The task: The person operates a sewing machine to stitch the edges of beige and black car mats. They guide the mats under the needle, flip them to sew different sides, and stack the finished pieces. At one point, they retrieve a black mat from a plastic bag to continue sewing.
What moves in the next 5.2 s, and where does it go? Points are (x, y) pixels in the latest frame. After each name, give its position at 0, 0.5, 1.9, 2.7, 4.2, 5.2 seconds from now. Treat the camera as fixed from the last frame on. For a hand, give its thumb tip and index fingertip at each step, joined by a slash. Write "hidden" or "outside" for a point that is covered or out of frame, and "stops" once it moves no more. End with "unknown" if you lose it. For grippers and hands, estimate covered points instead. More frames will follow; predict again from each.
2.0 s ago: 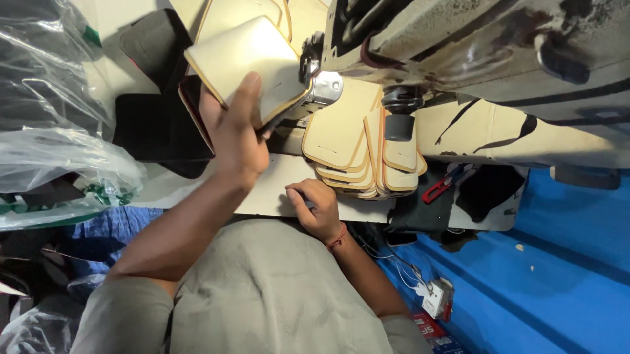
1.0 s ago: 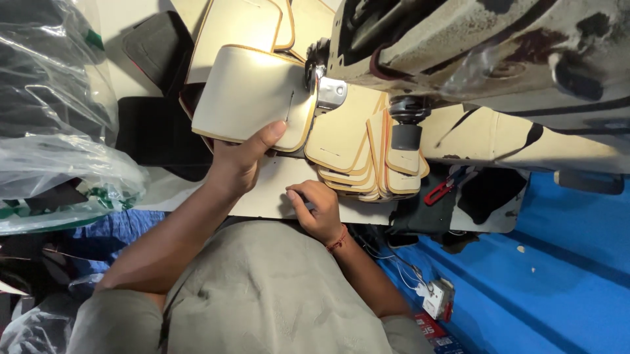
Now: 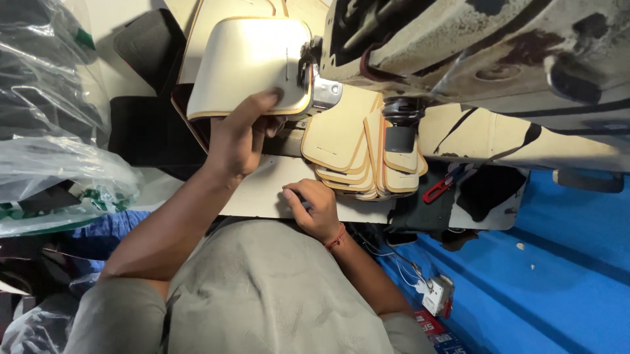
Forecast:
beige mat with tan edging: (252, 69) (251, 82) (264, 106) (265, 128) (263, 63) (276, 54)
left hand: (270, 97)/(272, 100) (269, 104)/(286, 117) (242, 114)/(202, 68) (260, 144)/(245, 98) (265, 110)/(231, 55) (256, 68)/(198, 16)
right hand: (288, 192)/(287, 192) (287, 193)/(287, 193) (288, 196)/(288, 195) (304, 185)/(287, 178) (371, 163)/(373, 152) (535, 174)/(565, 170)

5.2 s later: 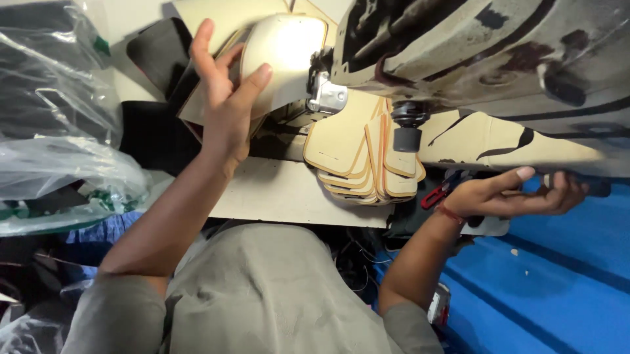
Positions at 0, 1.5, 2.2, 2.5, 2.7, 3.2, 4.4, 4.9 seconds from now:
beige mat with tan edging: (282, 61) (264, 102) stops
clear plastic bag with green print: (64, 185) outside (31, 142) (28, 139) (41, 139) (60, 158) stops
bunch of black mats: hidden hidden (43, 108) (28, 139) (37, 142) (68, 136) (274, 198) (279, 180)
left hand: (263, 74)/(208, 25) outside outside outside outside (118, 241)/(127, 225) (252, 253)/(213, 198) (257, 230)/(281, 222)
right hand: (530, 174)/(558, 170) (115, 167)/(84, 129) outside outside (17, 181)/(16, 153) (63, 156)/(81, 124) (318, 203)/(334, 171) (301, 202)/(312, 167)

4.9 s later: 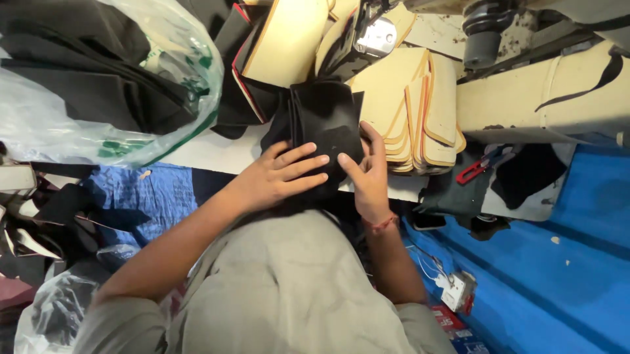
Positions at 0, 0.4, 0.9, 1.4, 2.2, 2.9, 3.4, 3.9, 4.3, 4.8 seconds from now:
bunch of black mats: (320, 138) (324, 135) (274, 133) stops
bunch of black mats: hidden hidden hidden (86, 54) (49, 63) (303, 142) (339, 130) (317, 145) (317, 150) (321, 112)
single black mat: hidden hidden hidden hidden hidden hidden hidden hidden (319, 139) (328, 160)
left hand: (295, 185)/(322, 177) (277, 186)/(321, 164) (282, 181)/(305, 166) (138, 104)/(150, 63) (63, 71)/outside (278, 126)/(263, 105) (331, 195)/(341, 125) (309, 147)/(292, 100) (308, 141)/(310, 118) (313, 167)/(304, 119)
right hand: (346, 157)/(360, 122) (332, 163)/(356, 134) (328, 166)/(351, 138) (323, 169)/(335, 149) (321, 172)/(331, 154) (333, 212)/(349, 141) (316, 203)/(341, 153) (317, 177)/(342, 137) (313, 165)/(341, 124) (421, 147)/(426, 140)

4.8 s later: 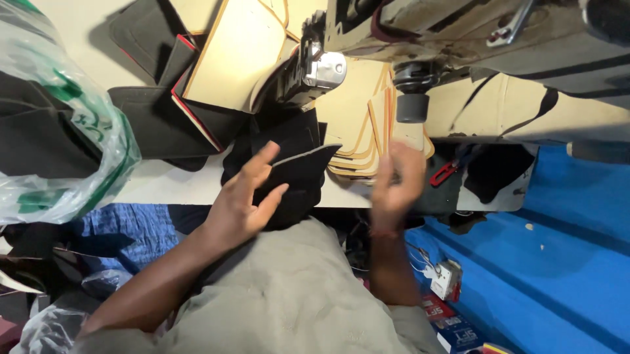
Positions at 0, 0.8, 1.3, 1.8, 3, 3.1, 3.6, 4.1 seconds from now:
single black mat: (293, 182) (298, 173) (285, 182) (257, 187) hidden hidden (315, 160) (315, 158)
beige mat with tan edging: (409, 130) (404, 127) (386, 128) (278, 166) (263, 174) stops
left hand: (280, 190)/(264, 145) (291, 176)/(290, 155) (273, 183)/(275, 169) (250, 155)/(277, 140) (246, 173)/(262, 149) (246, 173)/(263, 150) (241, 174)/(262, 150) (243, 172)/(260, 154)
right hand: (386, 157)/(390, 150) (383, 144)/(418, 120) (413, 143)/(439, 124) (322, 194)/(335, 171) (306, 207)/(320, 189) (306, 206)/(319, 188) (303, 207)/(316, 189) (300, 208)/(315, 191)

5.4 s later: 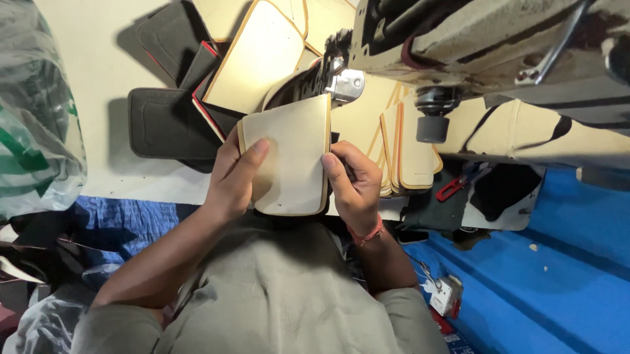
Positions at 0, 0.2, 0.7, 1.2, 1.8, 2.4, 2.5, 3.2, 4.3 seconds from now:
beige mat with tan edging: (286, 157) (287, 152) (291, 139) (289, 133) (287, 129) (286, 126) (285, 124) (283, 121) (287, 77)
left hand: (262, 142)/(273, 124) (264, 133)/(275, 109) (266, 115)/(280, 95) (266, 104)/(278, 85) (266, 101)/(277, 81) (277, 153)/(276, 115) (278, 149)/(277, 121) (274, 141)/(276, 117) (280, 118)/(279, 86)
right hand: (327, 159)/(321, 156) (328, 151)/(323, 146) (408, 160)/(415, 146) (559, 154)/(594, 159) (537, 161)/(569, 153) (320, 178)/(313, 172) (318, 176)/(312, 173) (315, 184)/(305, 180) (323, 151)/(310, 145)

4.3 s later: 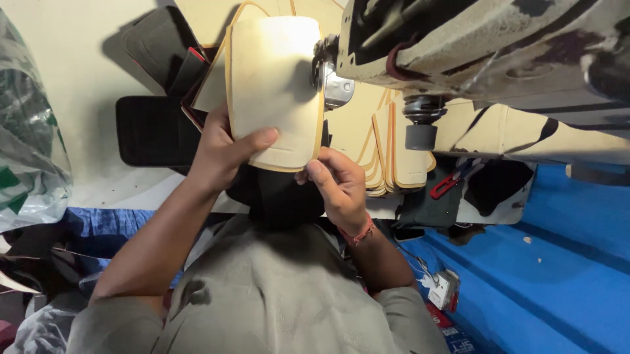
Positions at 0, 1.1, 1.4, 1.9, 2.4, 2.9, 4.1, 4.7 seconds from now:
beige mat with tan edging: (276, 93) (275, 53) (273, 50) (258, 56) (251, 88) (259, 98) (259, 71) (263, 106)
left hand: (270, 135)/(268, 102) (275, 83)/(274, 47) (270, 72)/(266, 34) (269, 77)/(255, 61) (268, 114)/(273, 96) (287, 120)/(281, 99) (279, 86)/(292, 85) (289, 118)/(319, 120)
right hand: (314, 164)/(301, 159) (305, 170)/(300, 165) (288, 202)/(289, 196) (281, 199)/(282, 192) (281, 197)/(282, 191) (280, 196)/(281, 189) (279, 195)/(282, 189) (289, 207)/(287, 190)

